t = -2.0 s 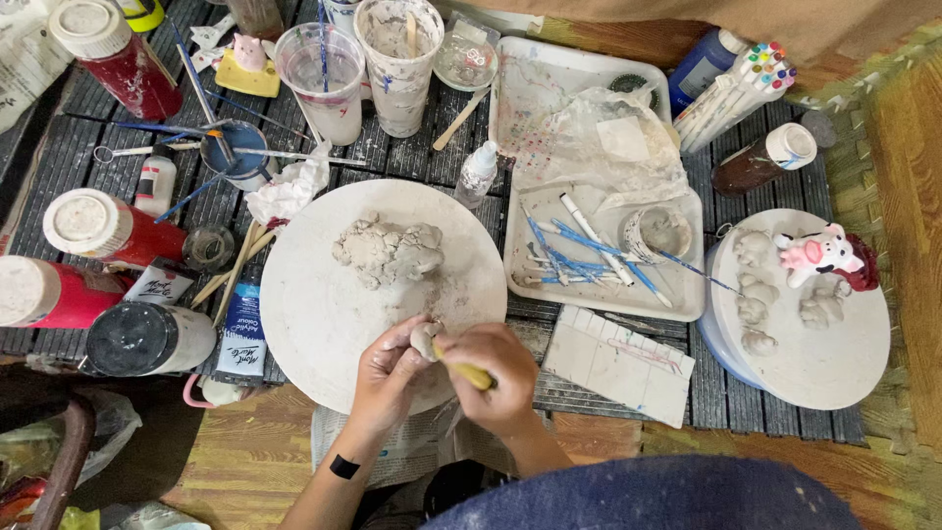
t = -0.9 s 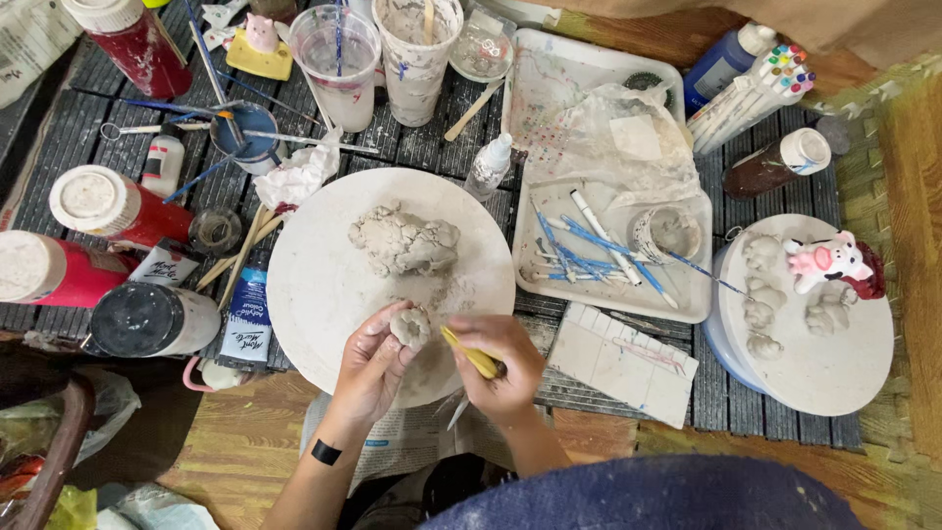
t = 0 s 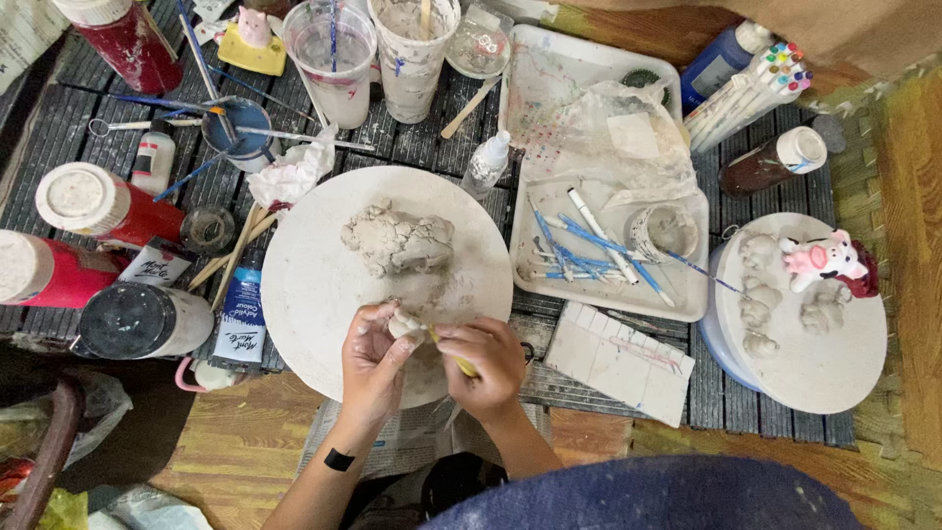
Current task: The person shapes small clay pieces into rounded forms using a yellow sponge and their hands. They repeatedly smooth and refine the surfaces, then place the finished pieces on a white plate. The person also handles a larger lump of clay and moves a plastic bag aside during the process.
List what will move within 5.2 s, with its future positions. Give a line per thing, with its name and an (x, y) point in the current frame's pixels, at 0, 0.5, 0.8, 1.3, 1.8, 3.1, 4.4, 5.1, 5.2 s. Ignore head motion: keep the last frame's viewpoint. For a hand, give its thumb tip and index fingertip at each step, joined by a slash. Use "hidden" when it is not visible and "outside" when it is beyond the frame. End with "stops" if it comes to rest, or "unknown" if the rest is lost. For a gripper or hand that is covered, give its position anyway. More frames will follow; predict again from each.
small gray clay figurine: (405, 324) (409, 321) (330, 299) (369, 300) (361, 295) (445, 350) (446, 359) stops
yellow sponge: (459, 359) (487, 345) (498, 307) (366, 60) (350, 43) (493, 351) (492, 374) (491, 359) (490, 357)
left hand: (411, 340)/(395, 309) (405, 338)/(395, 306) (340, 315)/(317, 285) (382, 319)/(362, 286) (372, 314)/(355, 278) (454, 373)/(438, 332) (451, 370)/(434, 343) (459, 380)/(443, 351) (456, 383)/(442, 350)
right hand: (440, 335)/(445, 342) (469, 330)/(478, 326) (488, 311)/(504, 288) (373, 46)/(363, 45) (355, 51)/(344, 15) (467, 335)/(482, 336) (472, 356)/(477, 361) (461, 380)/(461, 332) (460, 379)/(463, 331)

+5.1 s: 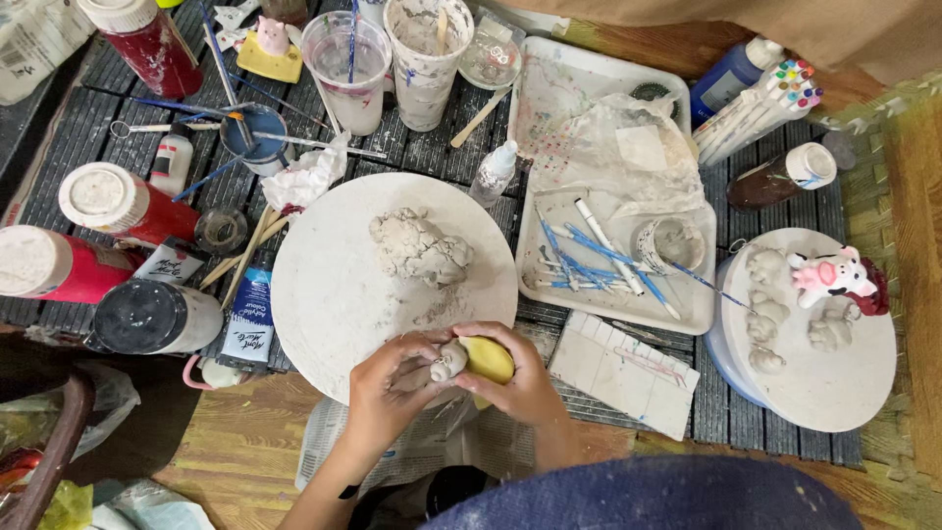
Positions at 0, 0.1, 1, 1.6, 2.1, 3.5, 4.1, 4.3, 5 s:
small gray clay figurine: (449, 361) (449, 359) (451, 357) (444, 363) (440, 355) (419, 373) stops
yellow sponge: (486, 359) (485, 357) (492, 365) (482, 366) (481, 395) (467, 404) (468, 397) (471, 402) (471, 389)
left hand: (454, 380)/(439, 351) (451, 382)/(438, 349) (450, 389)/(435, 349) (446, 387)/(435, 345) (441, 374)/(426, 337) (410, 359)/(412, 332) (417, 366)/(423, 344) (415, 368)/(423, 348) (420, 373)/(424, 354)
right hand: (456, 380)/(457, 332) (455, 379)/(459, 331) (455, 378)/(472, 338) (457, 379)/(470, 340) (462, 383)/(477, 364) (450, 397)/(451, 382) (450, 395)/(455, 380) (456, 395)/(454, 377) (455, 383)/(456, 365)

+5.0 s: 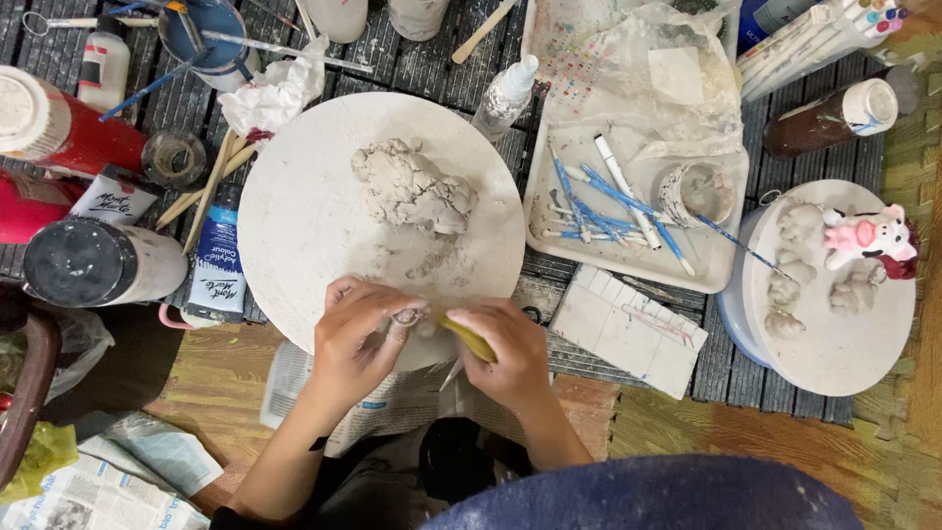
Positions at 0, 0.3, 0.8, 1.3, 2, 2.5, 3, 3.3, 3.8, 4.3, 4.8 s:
small gray clay figurine: (419, 319) (416, 319) (418, 318) (418, 314) (410, 326) (397, 324) (393, 324) (398, 322) (402, 320) (396, 315) (393, 314)
yellow sponge: (469, 339) (462, 345) (465, 352) (479, 321) (457, 321) (435, 333) (433, 336) (460, 359) (443, 343) (432, 321) (485, 328)
left hand: (414, 319)/(419, 301) (405, 349)/(416, 299) (413, 344)/(409, 288) (412, 344)/(414, 287) (402, 348)/(416, 307) (405, 351)/(391, 309) (407, 350)/(389, 310) (407, 350)/(390, 307) (410, 349)/(392, 309) (405, 340)/(376, 301) (402, 359)/(373, 307)
right hand: (451, 330)/(454, 313) (441, 336)/(455, 324) (439, 342)/(459, 336) (461, 316)/(473, 295) (432, 318)/(432, 288) (418, 336)/(419, 309) (415, 332)/(419, 305) (438, 350)/(446, 330) (425, 341)/(431, 309) (419, 317)/(421, 287) (460, 325)/(469, 301)

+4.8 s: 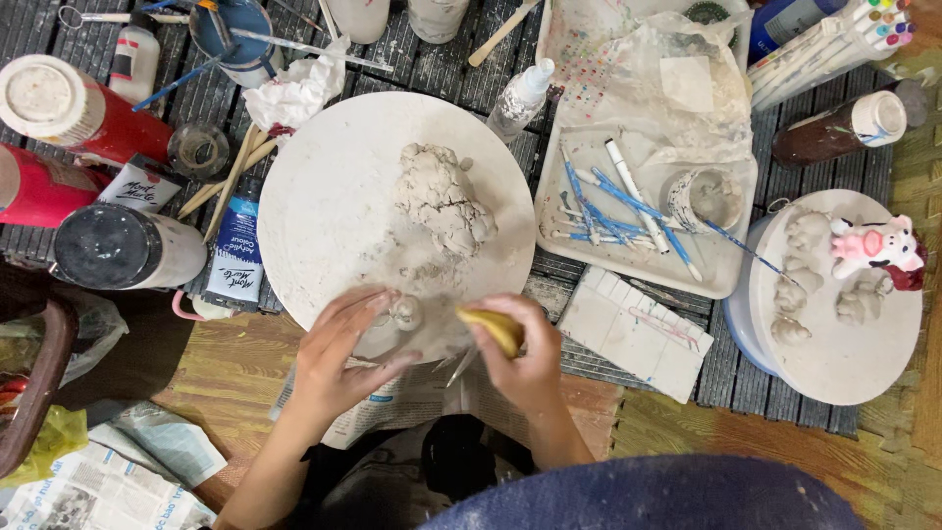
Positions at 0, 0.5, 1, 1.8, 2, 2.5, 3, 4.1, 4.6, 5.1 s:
small gray clay figurine: (405, 312) (402, 311) (408, 320) (421, 324) (423, 326) (432, 329) (428, 324) (422, 321) (416, 314) (415, 310)
yellow sponge: (495, 328) (483, 325) (499, 333) (504, 335) (482, 342) (484, 340) (453, 342) (473, 337) (450, 320) (438, 326)
left hand: (412, 357)/(386, 304) (393, 331)/(371, 328) (418, 350)/(394, 291) (427, 347)/(410, 307) (429, 353)/(412, 310) (439, 356)/(436, 304) (430, 353)/(429, 305) (429, 349)/(424, 305) (423, 335)/(415, 301) (422, 332)/(412, 304)
right hand: (470, 325)/(479, 302) (463, 324)/(476, 299) (476, 327)/(492, 309) (485, 326)/(504, 315) (454, 334)/(472, 327) (465, 330)/(478, 325) (450, 347)/(460, 358) (458, 329)/(472, 329) (449, 333)/(458, 338) (450, 327)/(450, 336)

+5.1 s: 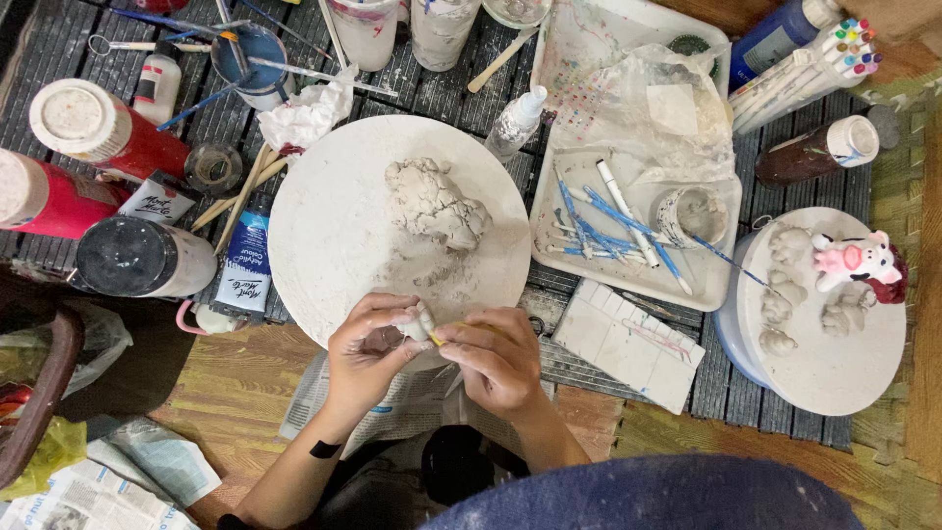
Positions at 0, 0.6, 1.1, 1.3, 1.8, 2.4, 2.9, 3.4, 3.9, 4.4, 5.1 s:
small gray clay figurine: (417, 322) (424, 342) (414, 332) (416, 329) (421, 331) (410, 332) (410, 333) (412, 337) (411, 331) (419, 330) (435, 331)
yellow sponge: (439, 337) (469, 348) (474, 359) (493, 342) (473, 350) (511, 311) (433, 331) (468, 359) (487, 346) (444, 335) (505, 326)
left hand: (423, 344)/(414, 316) (425, 364)/(421, 328) (418, 354)/(412, 316) (412, 351)/(413, 307) (423, 352)/(422, 313) (396, 347)/(416, 306) (399, 346)/(422, 312) (415, 359)/(417, 316) (393, 345)/(418, 309) (411, 339)/(428, 309) (430, 353)/(437, 309)
right hand: (450, 339)/(450, 346) (451, 336)/(457, 339) (455, 348)/(463, 347) (473, 333)/(486, 329) (445, 341)/(454, 321) (496, 303)/(511, 287) (434, 350)/(439, 345) (453, 339)/(460, 278) (470, 334)/(479, 307) (448, 345)/(438, 327) (484, 318)/(486, 299)

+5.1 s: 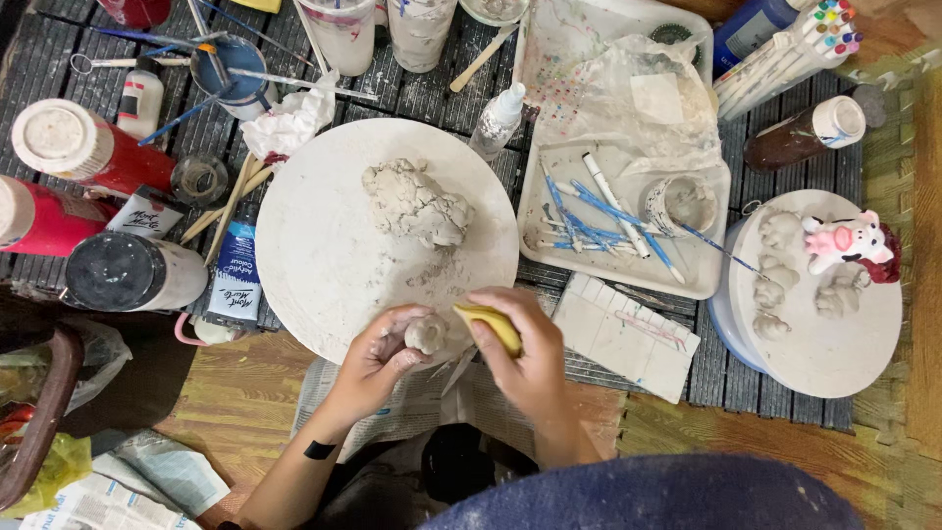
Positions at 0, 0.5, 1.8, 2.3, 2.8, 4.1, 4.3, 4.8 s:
yellow sponge: (493, 325) (485, 336) hidden (486, 344) (488, 346) (486, 358) (507, 334) (464, 349)
left hand: (421, 356)/(426, 312) (439, 367)/(434, 326) (437, 348)/(408, 325) (440, 349)/(423, 312) (436, 351)/(417, 310) (439, 345)/(424, 315) (438, 348)/(420, 309) (433, 343)/(420, 305)
right hand: (471, 319)/(472, 299) (457, 329)/(454, 321) (450, 348)/(451, 344) (467, 341)/(480, 320) (467, 336)/(479, 325) (465, 345)/(470, 332) (487, 328)/(497, 310) (453, 342)/(453, 333)

